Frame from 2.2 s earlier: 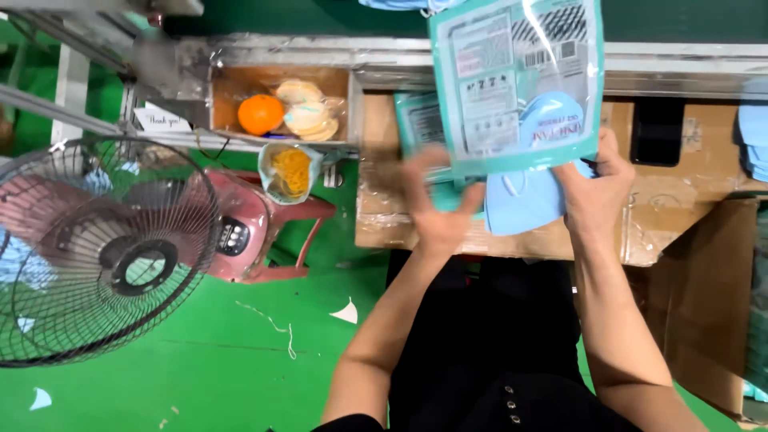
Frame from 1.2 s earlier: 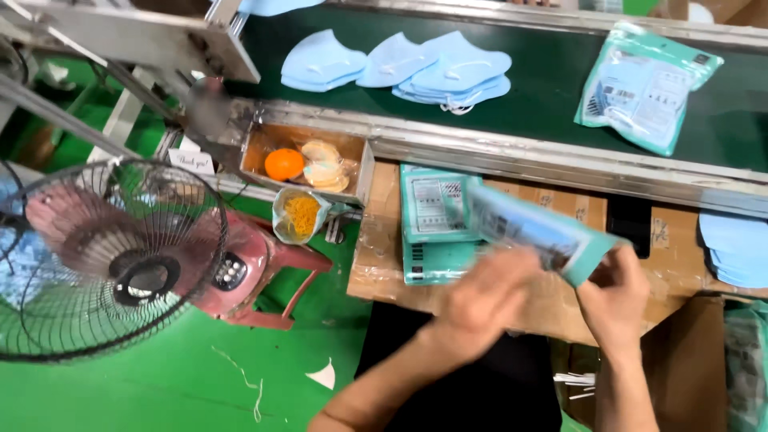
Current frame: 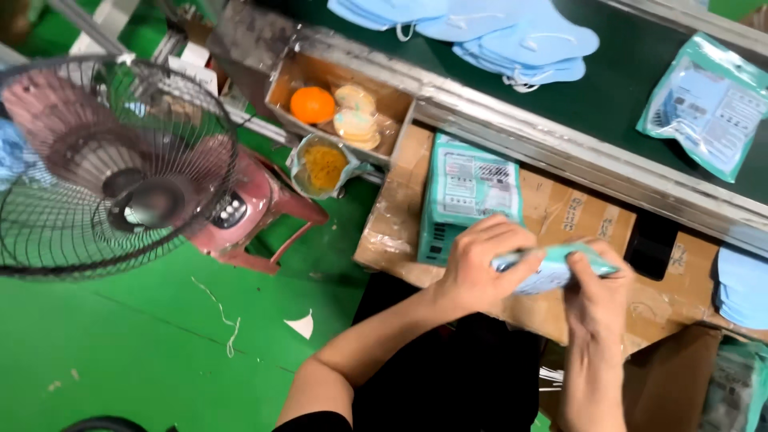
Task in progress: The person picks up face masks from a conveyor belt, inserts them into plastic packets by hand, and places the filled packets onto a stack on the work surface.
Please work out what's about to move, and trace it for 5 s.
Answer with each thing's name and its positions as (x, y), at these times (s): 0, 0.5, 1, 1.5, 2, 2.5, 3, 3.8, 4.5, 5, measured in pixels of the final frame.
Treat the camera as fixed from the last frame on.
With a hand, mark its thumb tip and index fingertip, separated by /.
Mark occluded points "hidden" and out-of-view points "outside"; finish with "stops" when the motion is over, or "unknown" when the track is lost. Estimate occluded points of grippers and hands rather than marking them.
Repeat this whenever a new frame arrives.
teal plastic packet: (552, 269) outside outside outside hidden hidden hidden hidden hidden hidden
stack of blue face masks: (516, 38) (494, 24) (695, 268) (637, 269) (617, 264) (639, 261) (625, 241) (556, 254) (553, 218) (592, 222)
teal plastic packet: (475, 186) (475, 186) (475, 186) (475, 186) (475, 186) (475, 186) (485, 188) (563, 192) (516, 162) (596, 222)
left hand: (542, 254)/(534, 242) (501, 40)/(511, 18) (616, 271)/(672, 213) (589, 287)/(602, 226) (573, 279)/(585, 228) (596, 274)/(601, 223) (485, 234)/(493, 226) (537, 217)/(545, 214) (522, 228)/(515, 214) (571, 282)/(585, 267)
right hand: (579, 257)/(584, 256) (641, 206)/(670, 180) (644, 269)/(664, 232) (598, 276)/(673, 235) (583, 276)/(657, 239) (618, 276)/(633, 260) (632, 249)/(638, 238) (551, 242)/(566, 239) (551, 254)/(548, 241) (605, 257)/(622, 248)

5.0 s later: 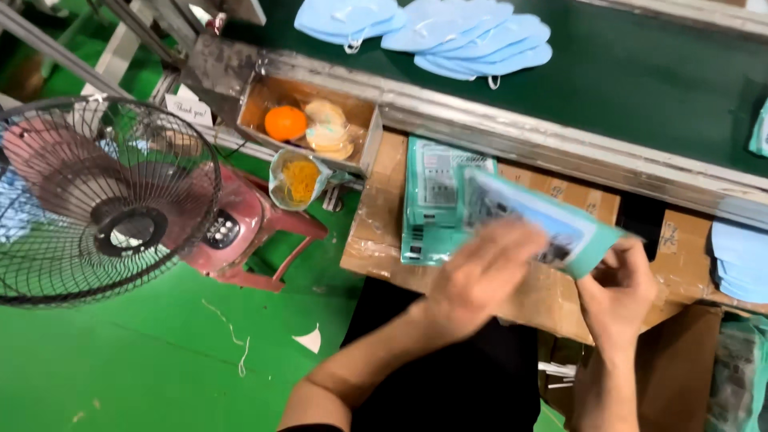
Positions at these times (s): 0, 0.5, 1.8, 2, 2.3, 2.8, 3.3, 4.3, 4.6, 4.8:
stack of blue face masks: (534, 222) (534, 274) hidden hidden hidden hidden hidden hidden hidden hidden
teal plastic packet: (538, 222) (534, 264) (746, 82) (746, 82) (746, 82) (746, 82) hidden hidden hidden hidden
stack of blue face masks: (470, 38) (470, 38) (453, 20) (591, 155) (627, 266) (589, 265) (591, 272) (596, 258) (609, 254) (578, 242)
teal plastic packet: (444, 174) (444, 174) (444, 174) (444, 174) (444, 174) (444, 174) (444, 174) (444, 174) (462, 186) (465, 187)
left hand: (525, 284)/(536, 268) (492, 246)/(483, 235) (466, 50)/(478, 26) (548, 164)/(577, 137) (569, 288)/(576, 210) (561, 291)/(568, 223) (566, 297)/(571, 234) (539, 259)/(547, 231) (460, 226)/(464, 221) (462, 228)/(467, 221)
right hand: (567, 256)/(583, 245) (607, 255)/(612, 257) (607, 180)/(629, 151) (619, 210)/(677, 166) (587, 276)/(620, 237) (566, 286)/(637, 240) (570, 283)/(635, 243) (607, 277)/(619, 261) (628, 264)/(631, 246) (600, 245)/(598, 221)

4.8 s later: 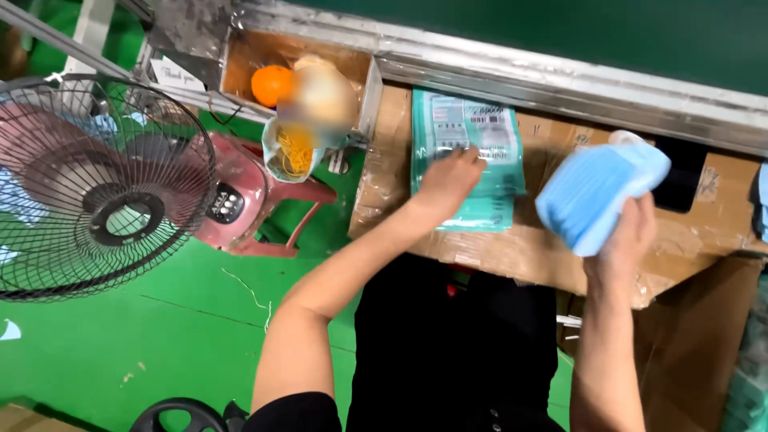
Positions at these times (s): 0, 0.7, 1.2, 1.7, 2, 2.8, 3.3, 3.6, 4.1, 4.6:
stack of blue face masks: (600, 194) (513, 197) (529, 200) (546, 150) (547, 175) (551, 256) (564, 215) hidden hidden hidden
teal plastic packet: (468, 138) (483, 138) (532, 130) (554, 148) (632, 168) (657, 226) (680, 201) hidden hidden hidden
stack of blue face masks: outside outside outside outside outside outside outside outside (677, 88) (656, 205)
left hand: (467, 182)/(473, 174) (485, 169)/(488, 160) (504, 198)/(482, 161) (532, 242)/(532, 222) (550, 236)/(559, 196) (516, 213)/(521, 205) (524, 207)/(532, 166) (513, 72)/outside (585, 125)/(625, 91) (563, 252)/(564, 163)
right hand: (626, 195)/(625, 167) (528, 190)/(533, 185) (549, 190)/(568, 177) (542, 216)/(536, 214) (566, 227)/(586, 219) (589, 220)/(594, 219) (589, 203)/(606, 199) (713, 155)/(712, 155) (672, 181)/(739, 141) (584, 233)/(667, 189)

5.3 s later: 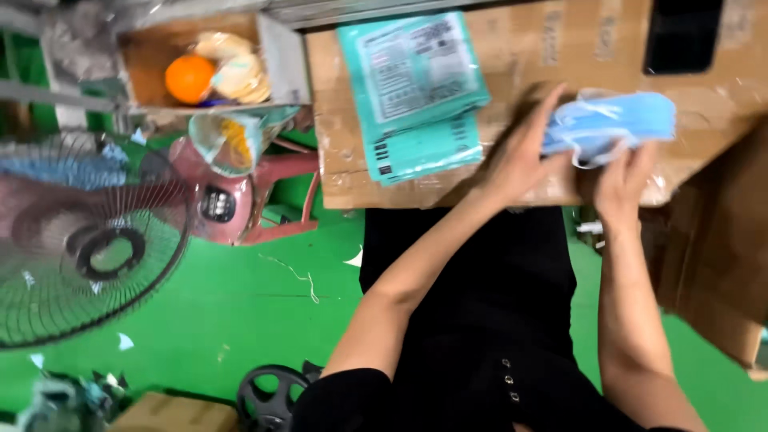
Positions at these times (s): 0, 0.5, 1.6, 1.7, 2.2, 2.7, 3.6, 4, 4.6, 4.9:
stack of blue face masks: (607, 125) (628, 101) (470, 154) (480, 160) (448, 105) (481, 124) (611, 201) (552, 241) hidden hidden
teal plastic packet: (412, 74) (410, 83) (428, 66) (472, 63) (404, 68) outside (547, 153) (529, 186) outside outside
left hand: (572, 155)/(558, 86) (434, 135)/(435, 121) (465, 163)/(455, 162) (412, 154)/(363, 122) (440, 142)/(440, 121) (507, 175)/(524, 139) (453, 138)/(455, 116) (471, 156)/(476, 145) outside outside
right hand: (617, 143)/(629, 116) (662, 102)/(677, 74) (514, 126)/(527, 115) (531, 119)/(545, 101) (472, 153)/(464, 140) outside (602, 102)/(630, 64) (568, 130)/(574, 123) outside (604, 36)/outside

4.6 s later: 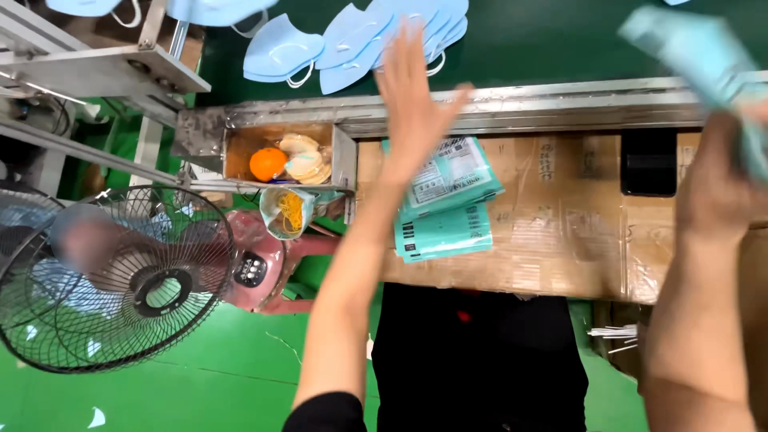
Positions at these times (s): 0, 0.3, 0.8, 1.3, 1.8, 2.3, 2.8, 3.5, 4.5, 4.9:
teal plastic packet: (702, 66) (756, 39) (756, 39) (756, 39) (756, 39) (756, 39) hidden hidden hidden hidden
stack of blue face masks: (390, 36) (392, 34) (644, 213) (595, 214) (633, 170) (615, 231) (582, 221) (540, 192) (501, 216) (510, 176)
teal plastic packet: (446, 175) (446, 175) (446, 175) (446, 175) (446, 175) (446, 175) (446, 175) (429, 176) (464, 151) (463, 151)
left hand: (469, 91)/(423, 23) (417, 41)/(422, 18) (585, 254)/(561, 151) (558, 233)/(562, 194) (562, 224)/(529, 162) (582, 263)/(554, 196) (551, 240)/(538, 193) (441, 207)/(447, 200) (467, 208)/(464, 199) (478, 212)/(471, 200)
right hand: (721, 131)/(726, 105) (589, 153)/(599, 127) (607, 232)/(621, 196) (573, 238)/(653, 168) (621, 179)/(659, 148) (569, 254)/(601, 199) (584, 244)/(586, 226) (570, 189)/(573, 167) (516, 195)/(536, 175) (516, 216)/(507, 202)

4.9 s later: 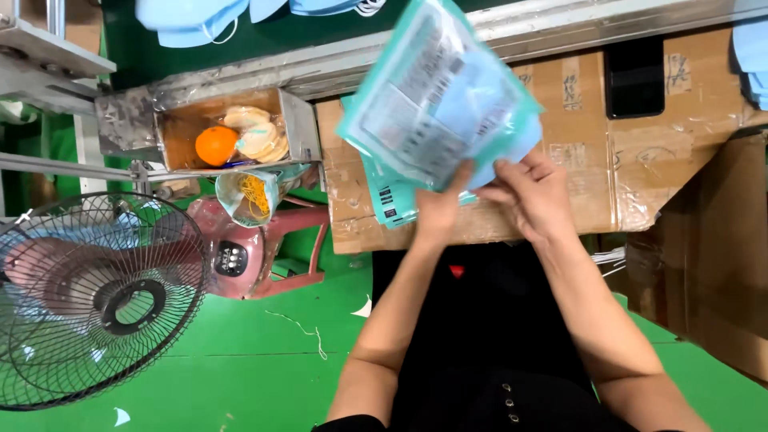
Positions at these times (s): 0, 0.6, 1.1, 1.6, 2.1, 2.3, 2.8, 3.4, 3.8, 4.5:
stack of blue face masks: (486, 120) (498, 173) (511, 225) (507, 212) hidden hidden hidden hidden hidden hidden
teal plastic packet: (434, 96) (486, 177) (519, 202) (512, 197) outside outside hidden hidden hidden hidden
stack of blue face masks: (318, 6) (318, 6) (318, 6) outside outside (486, 21) (568, 156) (576, 150) (571, 124) (473, 173)
teal plastic packet: hidden (408, 132) (408, 132) (408, 132) (408, 132) (408, 132) (408, 132) (408, 132) (409, 127) (422, 112)
left hand: (458, 163)/(450, 150) (502, 184)/(503, 153) (455, 175)/(453, 171) (483, 179)/(482, 169) outside (498, 56)/(521, 14) (553, 204)/(522, 115) (549, 183)/(528, 128) (432, 152)/(428, 144) (430, 143)/(426, 142)
right hand: (499, 163)/(489, 148) (530, 186)/(535, 168) (587, 145)/(595, 154) (528, 169)/(532, 159) (595, 69)/(609, 45) (591, 98)/(646, 22) (558, 182)/(607, 116) (594, 163)/(599, 139) (604, 120)/(600, 103) (491, 165)/(504, 155)

